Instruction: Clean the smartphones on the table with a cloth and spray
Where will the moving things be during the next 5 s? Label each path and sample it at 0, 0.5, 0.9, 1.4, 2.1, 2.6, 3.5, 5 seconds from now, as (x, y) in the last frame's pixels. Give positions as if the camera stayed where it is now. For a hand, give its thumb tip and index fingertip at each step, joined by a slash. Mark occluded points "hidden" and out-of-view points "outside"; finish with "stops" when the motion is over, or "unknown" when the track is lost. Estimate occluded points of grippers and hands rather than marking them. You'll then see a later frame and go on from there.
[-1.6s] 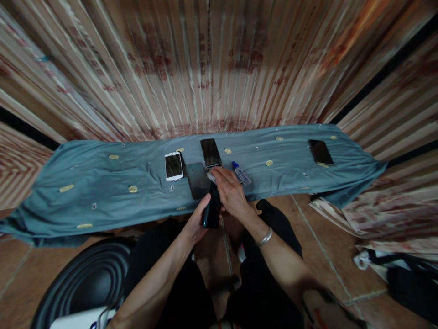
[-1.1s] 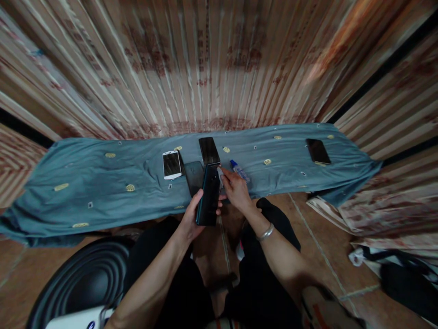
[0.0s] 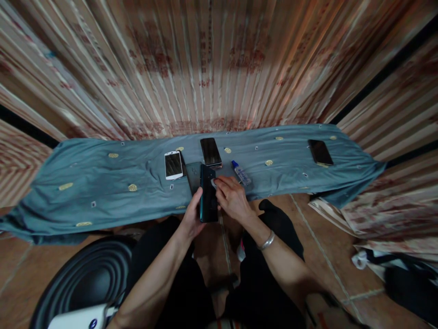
dark blue-black smartphone: (208, 193) (210, 195) (209, 194) (210, 194) (200, 186) (197, 187) (212, 192) (216, 198)
small white cleaning cloth: (214, 183) (215, 184) (213, 183) (212, 185) (202, 198) (208, 208) (221, 188) (213, 183)
left hand: (203, 189)/(212, 189) (212, 191)/(219, 192) (207, 190)/(215, 189) (206, 189)/(215, 187) (199, 182)/(209, 187) (188, 181)/(202, 184) (206, 190)/(215, 190) (213, 190)/(223, 192)
right hand: (218, 186)/(209, 182) (217, 187)/(209, 183) (217, 186)/(209, 182) (215, 189)/(206, 182) (210, 202)/(198, 199) (215, 208)/(208, 215) (222, 185)/(217, 182) (222, 190)/(207, 186)

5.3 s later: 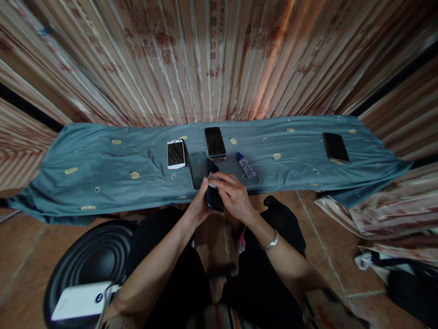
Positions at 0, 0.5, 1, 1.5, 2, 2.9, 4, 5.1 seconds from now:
dark blue-black smartphone: (214, 189) (204, 177) (194, 177) (199, 175) (207, 177) (200, 172) (198, 170) (205, 172)
small white cleaning cloth: (211, 180) (206, 193) (213, 199) (217, 203) (220, 198) (211, 193) (210, 192) (224, 197)
left hand: (207, 177)/(220, 182) (201, 172)/(212, 186) (180, 169)/(199, 175) (205, 175)/(200, 175) (200, 178)/(200, 178) (193, 185)/(194, 180) (192, 177)/(196, 177) (200, 183)/(198, 181)
right hand: (221, 186)/(205, 182) (216, 199)/(200, 197) (219, 203)/(208, 206) (205, 206)/(205, 197) (215, 184)/(220, 198) (207, 178)/(210, 187) (203, 174)/(204, 188) (216, 185)/(216, 189)

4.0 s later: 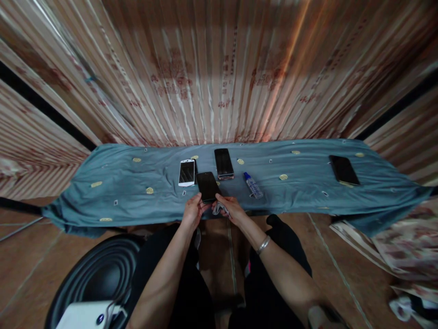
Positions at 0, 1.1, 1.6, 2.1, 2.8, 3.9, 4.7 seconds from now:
dark blue-black smartphone: (208, 187) (214, 190) (216, 188) (219, 183) (235, 201) (231, 182) (228, 169)
small white cleaning cloth: (219, 209) (233, 215) (232, 215) (235, 216) (259, 203) (252, 213) (238, 193)
left hand: (202, 193)/(205, 194) (209, 200)/(207, 197) (212, 199)/(212, 195) (210, 194)/(210, 193) (229, 193)/(228, 188) (222, 177)/(220, 175) (219, 176)/(219, 173)
right hand: (213, 192)/(213, 205) (225, 203)/(225, 207) (222, 203)/(224, 208) (228, 202)/(234, 211) (253, 193)/(248, 185) (244, 201)/(240, 207) (235, 180)/(232, 187)

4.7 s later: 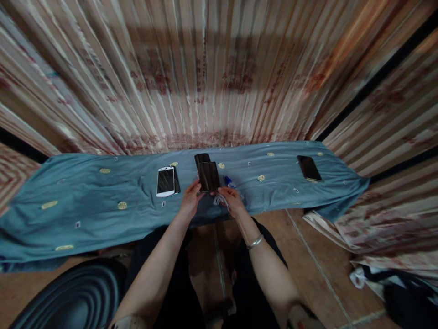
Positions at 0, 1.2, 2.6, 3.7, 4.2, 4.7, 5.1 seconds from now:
dark blue-black smartphone: (209, 176) (204, 163) (206, 168) stops
small white cleaning cloth: (220, 200) (215, 180) hidden (196, 190) (198, 197) (201, 198) (199, 201)
left hand: (201, 184)/(200, 181) (202, 176)/(198, 167) (206, 183)/(200, 174) (195, 191)/(194, 191) (185, 190)/(187, 193) (196, 196)/(195, 194) (200, 200)/(198, 195)
right hand: (217, 187)/(214, 194) (211, 168)/(210, 177) (217, 175)/(216, 174) (203, 188)/(200, 185) (200, 190)/(199, 191) (209, 186)/(208, 189) (229, 192)/(231, 181)

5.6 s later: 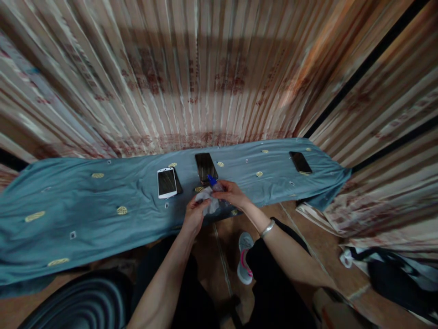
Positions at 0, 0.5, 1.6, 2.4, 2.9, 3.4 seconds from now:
small white cleaning cloth: (207, 200) hidden (197, 193) (197, 192) (198, 196) (199, 197)
clear spray bottle with blue cap: (217, 186) (225, 179) (221, 193) (208, 198) stops
left hand: (213, 200)/(209, 194) (208, 197)/(200, 189) (198, 193)/(196, 190) (193, 192)/(198, 187) stops
right hand: (212, 194)/(215, 191) (226, 188)/(222, 183) (214, 190)/(211, 189) (207, 204)/(201, 183) (208, 201)/(200, 185) (209, 200)/(203, 185)

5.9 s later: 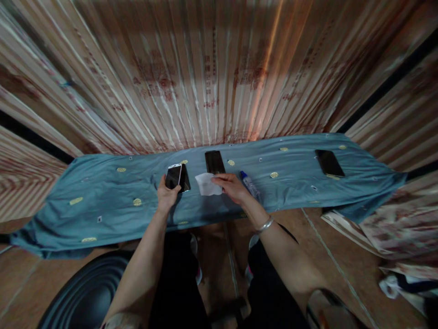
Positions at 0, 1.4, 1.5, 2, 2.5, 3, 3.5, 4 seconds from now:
small white cleaning cloth: (208, 184) (197, 172) (203, 167) (204, 164) (209, 166) stops
white smartphone: (174, 177) (201, 183) (203, 185) (203, 186) (198, 182) (193, 181) (197, 181) (198, 182)
left hand: (183, 185)/(169, 173) (192, 185)/(199, 176) (196, 186)/(203, 177) (197, 187)/(204, 178) (191, 185)/(201, 178) (186, 185)/(196, 179) (189, 186)/(195, 181) (191, 186)/(200, 179)
right hand: (209, 180)/(209, 182) (201, 187)/(193, 173) (206, 180)/(199, 166) (208, 178)/(200, 165) (213, 175)/(209, 162) (208, 181)/(203, 167) (208, 183)/(201, 168) (212, 178)/(205, 167)

